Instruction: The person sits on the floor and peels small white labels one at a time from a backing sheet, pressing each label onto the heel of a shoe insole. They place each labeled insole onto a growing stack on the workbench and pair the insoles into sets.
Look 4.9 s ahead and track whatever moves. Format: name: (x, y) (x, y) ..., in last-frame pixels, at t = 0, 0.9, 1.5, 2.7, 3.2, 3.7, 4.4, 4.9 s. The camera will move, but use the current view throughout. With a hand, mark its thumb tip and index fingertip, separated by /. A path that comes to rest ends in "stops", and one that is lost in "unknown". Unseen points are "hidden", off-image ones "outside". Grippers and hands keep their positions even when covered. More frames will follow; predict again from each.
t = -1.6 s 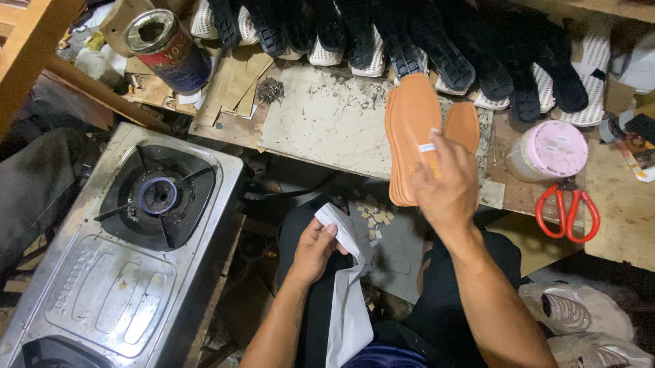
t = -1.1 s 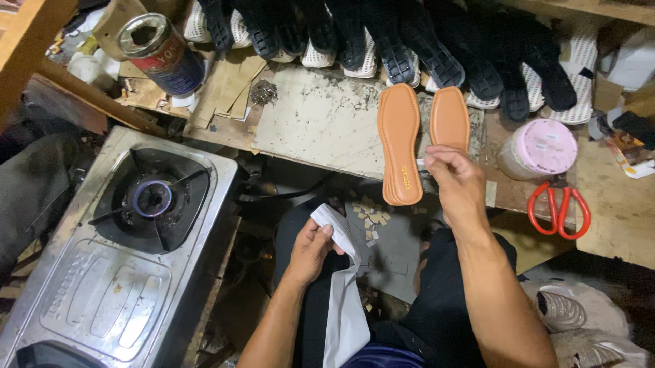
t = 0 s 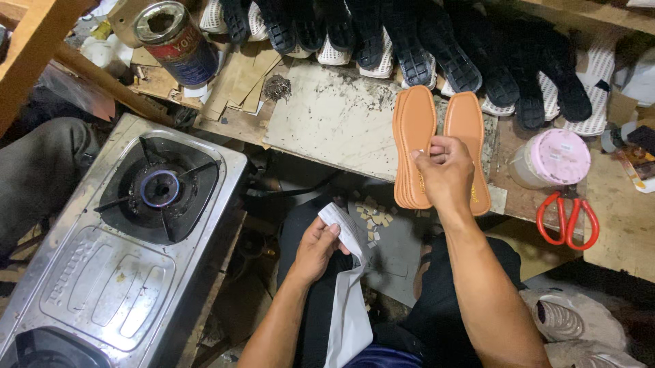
white label backing sheet: (349, 281) (350, 284) (375, 284) (373, 304) (374, 300) (373, 302) (373, 297) (373, 295)
tan insole: (417, 143) (428, 148) (479, 162) stops
small white label: (416, 154) (425, 157) (467, 171) stops
left hand: (336, 224)/(345, 217) (337, 225)/(346, 219) (347, 228)/(364, 222) (375, 251)/(377, 263) (371, 248)/(375, 256) (374, 256)/(371, 267) (373, 247)/(365, 262) (369, 243)/(363, 257)
right hand: (419, 153)/(430, 144) (444, 173)/(450, 158) (405, 275)/(409, 247) (387, 288)/(391, 279) (389, 292)/(395, 287) (396, 277)/(400, 257) (395, 267)/(397, 253) (392, 266)/(391, 254)

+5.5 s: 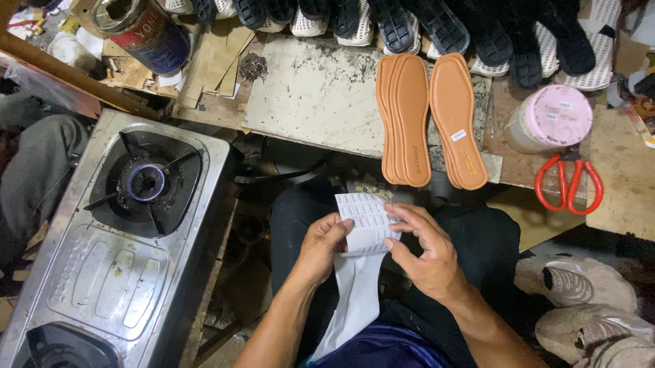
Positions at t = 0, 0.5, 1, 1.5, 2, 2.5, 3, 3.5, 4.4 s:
white label backing sheet: (358, 268) (325, 264) (325, 258) stops
tan insole: (411, 122) (411, 122) (411, 122) (411, 122) (425, 102) (435, 104) stops
small white label: hidden (418, 147) (414, 126) (416, 122) (430, 117) hidden hidden hidden hidden
small white label: hidden (428, 129) (433, 100) (430, 110) (427, 120) (425, 129) (403, 130) (400, 127) hidden
small white label: hidden (450, 104) (452, 96) (455, 89) (458, 81) hidden hidden hidden hidden
left hand: (347, 223)/(349, 232) (302, 210)/(300, 225) stops
right hand: (388, 241)/(393, 204) (428, 148)/(450, 113) (421, 122)/(450, 80) (409, 127)/(428, 89) (446, 112)/(460, 80) (436, 127)/(450, 95) (413, 125)/(430, 100) (407, 124)/(423, 101) (391, 148)/(403, 125)

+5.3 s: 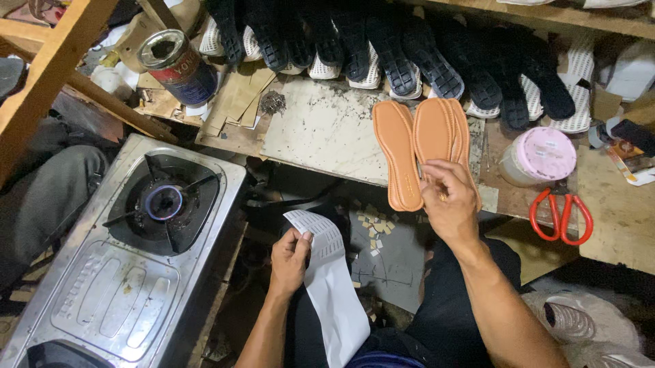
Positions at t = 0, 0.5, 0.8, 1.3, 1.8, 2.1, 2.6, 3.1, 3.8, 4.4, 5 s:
tan insole: (398, 155) (398, 155) (398, 155) (398, 155) (398, 155) (398, 155) (392, 151) (376, 160) (353, 161) (433, 141) (444, 146)
small white label: hidden (408, 162) (409, 164) (400, 164) (400, 164) (403, 165) (400, 162) (371, 173) (406, 167) (437, 162) (447, 161)
right hand: (426, 183)/(426, 168) (413, 177)/(413, 169) (415, 166)/(412, 167) (405, 166)/(404, 167) (405, 165)/(410, 165) (409, 163)/(416, 158) (393, 180)/(400, 169) (382, 197)/(392, 183) (350, 218)/(356, 182) (420, 185)/(424, 164) (426, 216)/(441, 168)

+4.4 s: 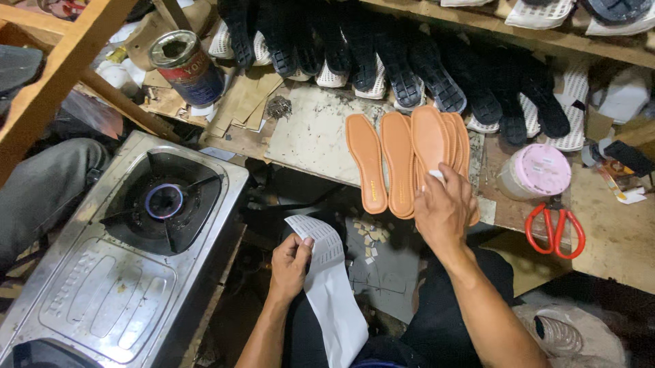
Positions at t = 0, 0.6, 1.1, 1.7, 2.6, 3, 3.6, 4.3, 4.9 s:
white label backing sheet: (330, 286) (331, 287) (332, 291) (370, 298) (370, 315) (349, 304) (346, 296) (362, 301) (363, 311)
tan insole: (433, 153) (443, 158) (447, 163) (429, 172) stops
small white label: (436, 174) (445, 172) (451, 173) (434, 182) stops
left hand: (309, 240)/(308, 255) (310, 241)/(310, 254) (309, 241)/(309, 254) (349, 261)/(354, 266) (366, 269)/(359, 282) (333, 259)/(329, 270) (327, 264)/(328, 267) (356, 280)/(348, 287) (353, 270)/(349, 278)
right hand: (419, 194)/(424, 175) (423, 226)/(439, 180) (438, 213)/(453, 181) (389, 275)/(394, 248) (383, 293)/(382, 285) (401, 266)/(404, 251) (414, 224)/(419, 205) (374, 277)/(372, 248) (375, 287)/(377, 278)

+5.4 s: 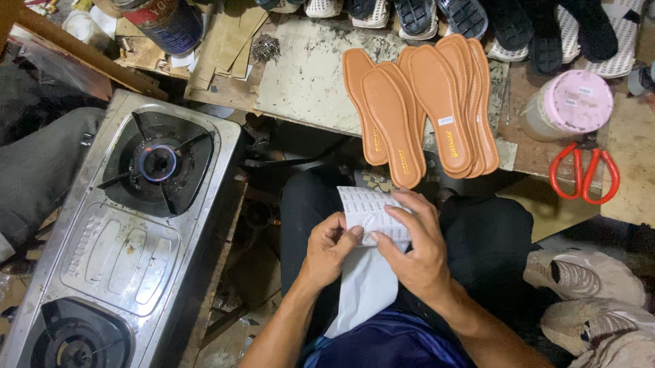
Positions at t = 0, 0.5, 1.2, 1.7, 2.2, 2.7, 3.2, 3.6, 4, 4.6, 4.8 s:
white label backing sheet: (366, 259) (368, 255) (359, 253) (346, 252) (346, 254) (319, 252) (289, 244) (294, 270) (307, 276) (283, 285) (283, 285)
tan insole: hidden hidden hidden (449, 122) (449, 122) (447, 118) (460, 101) (463, 119) (440, 136) (341, 206) (358, 206)
tan insole: (440, 109) (440, 109) (441, 108) (475, 100) (509, 98) stops
small white label: hidden hidden hidden (447, 133) (447, 133) (446, 133) hidden hidden hidden (355, 225) (371, 232)
small white label: (445, 121) (445, 121) (448, 122) (485, 112) (514, 115) stops
left hand: (359, 230)/(353, 238) (358, 241)/(357, 242) (344, 225)/(354, 218) (320, 217)/(328, 211) (322, 217)/(330, 211) (291, 212)/(301, 201) (251, 224)/(268, 211) (283, 247)/(292, 248) (310, 231)/(301, 222) (373, 249)/(372, 224) (382, 262)/(381, 254)
right hand: (377, 234)/(388, 211) (402, 225)/(405, 201) (439, 166)/(452, 139) (525, 132)/(523, 119) (540, 147)/(546, 138) (461, 171)/(475, 149) (486, 160)/(493, 142) (520, 179)/(503, 173) (486, 203)/(481, 185) (389, 250)/(384, 233) (383, 253)/(375, 231)

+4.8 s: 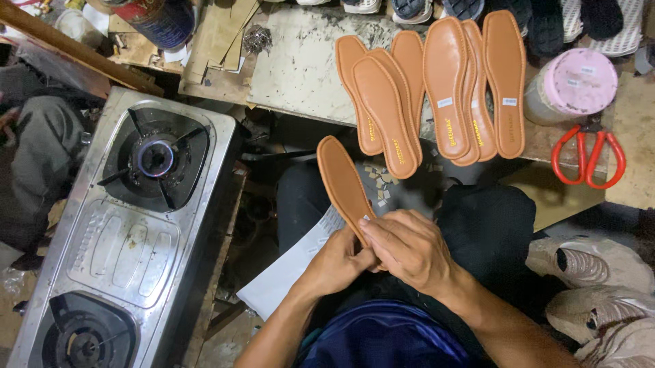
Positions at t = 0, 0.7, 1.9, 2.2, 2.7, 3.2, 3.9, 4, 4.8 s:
tan insole: (350, 194) (356, 197) (339, 204) (327, 185) (324, 178) (347, 180) (546, 59) (543, 66) (384, 95)
small white label: (364, 221) hidden (402, 125) (388, 172) (341, 231) (350, 238) (339, 246) (337, 245) (332, 245)
left hand: (376, 251)/(376, 243) (378, 255)/(376, 233) (360, 245)/(364, 232) (357, 224)/(357, 209) (354, 213)/(353, 200) (369, 223)/(371, 200) (359, 232)/(361, 207) stops
right hand: (376, 241)/(366, 219) (374, 233)/(369, 217) (395, 124)/(403, 100) (388, 173)/(398, 151) (385, 220)/(382, 206) (393, 224)/(395, 197) (548, 124)/(561, 107) (548, 128)/(558, 112) (440, 137)/(453, 114)

